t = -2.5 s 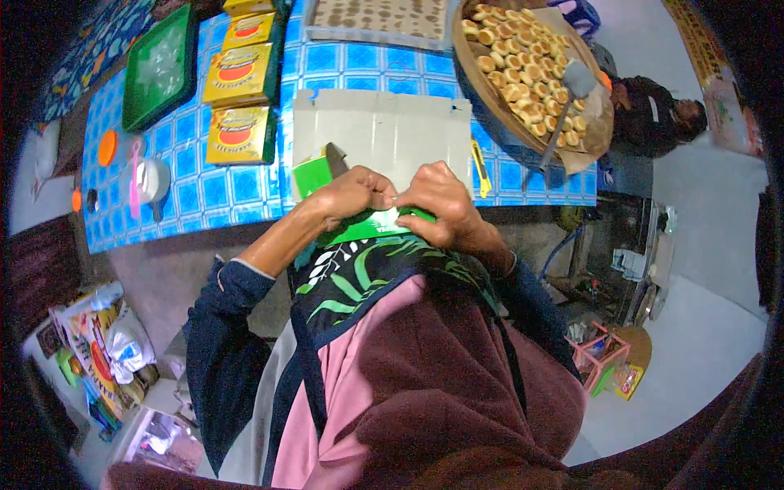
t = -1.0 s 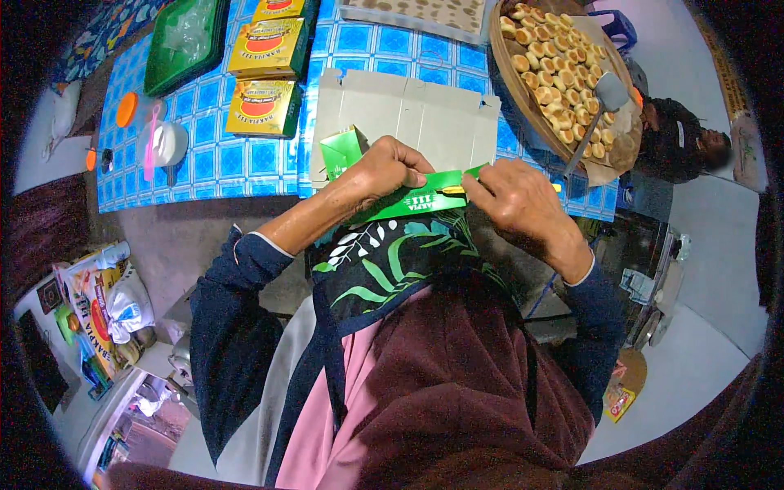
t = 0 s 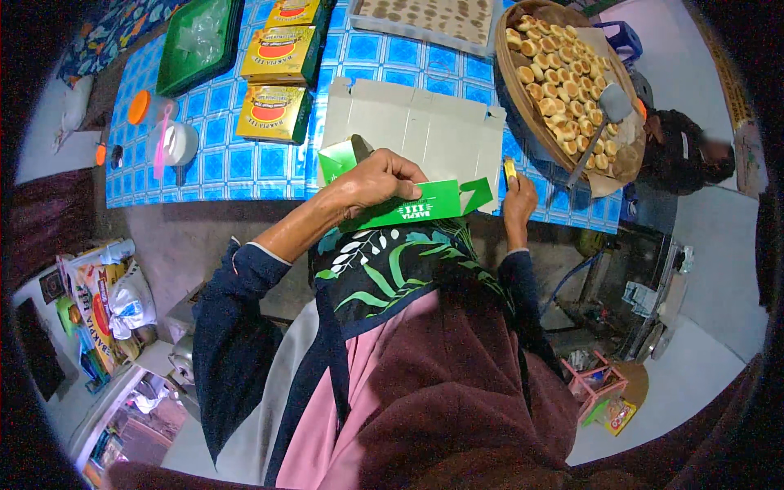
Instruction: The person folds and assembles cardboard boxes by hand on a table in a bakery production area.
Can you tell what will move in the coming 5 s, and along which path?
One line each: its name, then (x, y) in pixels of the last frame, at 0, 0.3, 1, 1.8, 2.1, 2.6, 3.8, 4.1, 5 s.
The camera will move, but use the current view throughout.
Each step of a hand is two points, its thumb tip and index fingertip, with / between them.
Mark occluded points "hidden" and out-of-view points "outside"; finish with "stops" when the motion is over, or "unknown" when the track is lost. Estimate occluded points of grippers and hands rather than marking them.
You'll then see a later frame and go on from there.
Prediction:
green and yellow cardboard box: (402, 200) (394, 196) (379, 188) (379, 174) (391, 179) (391, 179) (357, 196) (369, 185) (361, 198)
left hand: (418, 196)/(427, 197) (408, 191)/(417, 189) (409, 185)/(411, 186) (417, 188)/(421, 191) (422, 194)/(427, 197) (409, 196)/(421, 195) (384, 203)/(401, 210) (396, 189)/(411, 195) (396, 202)/(402, 202)
right hand: (513, 178)/(517, 172) (481, 177)/(485, 167) (428, 202)/(424, 193) (435, 196)/(438, 193) (446, 204)/(451, 198) (434, 212)/(439, 205) (386, 221)/(390, 214) (398, 196)/(401, 189) (425, 212)/(425, 203)

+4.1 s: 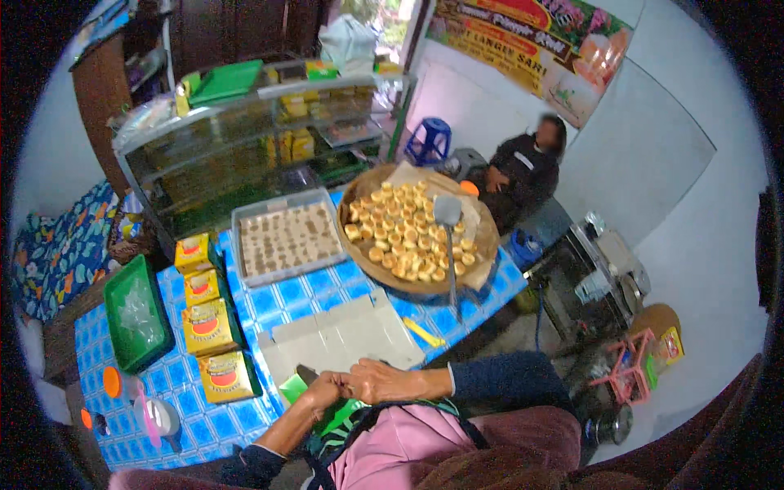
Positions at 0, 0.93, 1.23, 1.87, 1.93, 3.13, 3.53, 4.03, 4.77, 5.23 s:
green and yellow cardboard box: (326, 399) (326, 411) (313, 398) (355, 404) (356, 395) (338, 352) (350, 353) (345, 363) (346, 364) (331, 355)
left hand: (345, 392)/(358, 390) (352, 400)/(356, 398) (365, 387)/(370, 384) (375, 406)/(369, 402) (370, 403)/(364, 399) (360, 349)/(358, 349) (374, 351)/(375, 348) (375, 356)/(377, 355) (370, 357)/(372, 358) (361, 356)/(360, 348)
right hand: (348, 395)/(347, 390) (372, 395)/(368, 388) (369, 386)/(364, 385) (357, 292)/(342, 286) (359, 313)/(345, 308) (394, 339)/(384, 330) (391, 355)/(385, 345) (381, 359)/(387, 354) (376, 364)/(382, 358) (370, 360)/(367, 344)

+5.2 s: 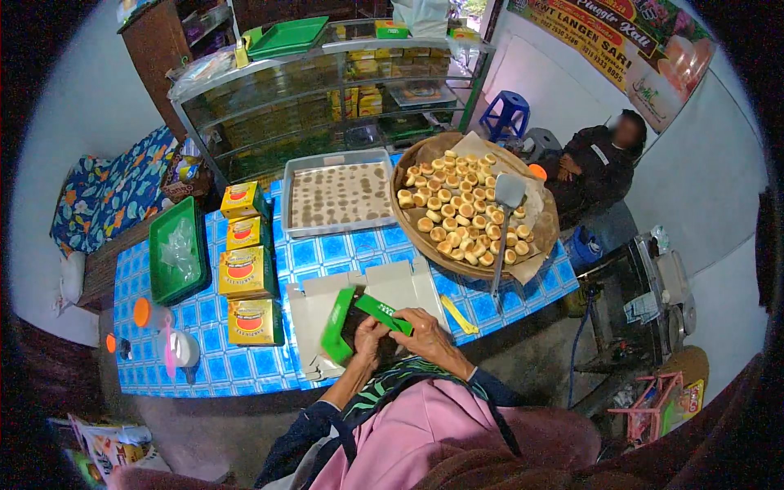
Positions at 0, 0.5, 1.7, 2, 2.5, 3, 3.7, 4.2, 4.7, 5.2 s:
green and yellow cardboard box: (361, 321) (346, 303) (351, 331) (354, 331) (356, 332) (344, 333) (352, 336) (353, 335) (361, 327) (367, 330)
yellow utility knife: (458, 315) (458, 315) (458, 315) (458, 315) (458, 315) (439, 319) (401, 328) (399, 335) (409, 337) (398, 321)
left hand: (392, 329)/(393, 320) (368, 311)/(371, 302) (366, 326)/(364, 321) (364, 325)/(360, 323) (369, 329)/(368, 326) (347, 324)/(347, 321) (358, 333)/(357, 329) (362, 334)/(361, 336) (367, 333)/(363, 322) (374, 335)/(368, 320)
right hand: (397, 335)/(399, 318) (381, 334)/(386, 320) (388, 336)/(374, 323) (382, 332)/(378, 321) (379, 334)/(376, 325) (433, 306)/(433, 298) (399, 326)/(390, 313) (391, 342)/(380, 325) (398, 344)/(390, 326) (392, 328)/(380, 306)

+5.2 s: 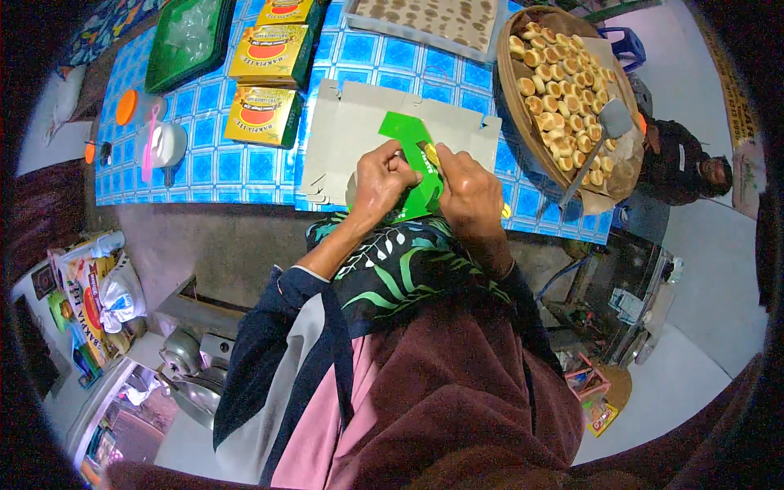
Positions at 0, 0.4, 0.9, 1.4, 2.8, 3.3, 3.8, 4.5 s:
green and yellow cardboard box: (409, 167) (408, 167) (407, 166) (394, 154) (407, 151) (404, 153) (403, 157) (402, 149)
yellow utility knife: (463, 179) (463, 186) (461, 185) (460, 177) (511, 201) stops
left hand: (416, 176)/(415, 154) (417, 178)/(418, 155) (418, 177)/(416, 160) (410, 171)/(407, 164) (421, 162)/(426, 156) (421, 161)/(424, 158) (422, 159)/(418, 161) (425, 156)/(423, 161)
right hand: (447, 181)/(446, 148) (442, 185)/(445, 157) (440, 184)/(443, 162) (464, 185)/(466, 162) (433, 175)/(437, 160) (431, 170)/(434, 163) (435, 169)/(439, 170) (435, 178)/(434, 158)

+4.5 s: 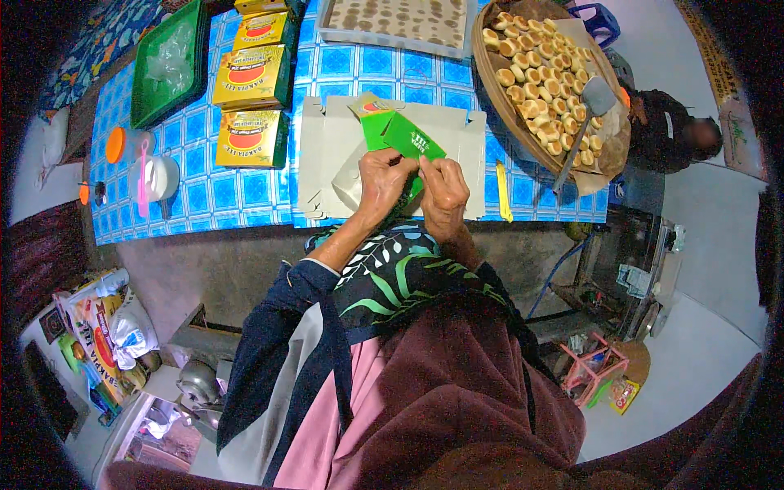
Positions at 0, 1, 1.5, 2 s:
green and yellow cardboard box: (391, 156) (394, 159) (388, 162) (369, 152)
left hand: (414, 159)/(413, 164) (405, 154)/(410, 141) (403, 151)/(401, 136) (379, 157)/(388, 147)
right hand: (427, 179)/(424, 160) (411, 166)/(430, 144) (409, 167)/(424, 147) (415, 161)/(424, 144)

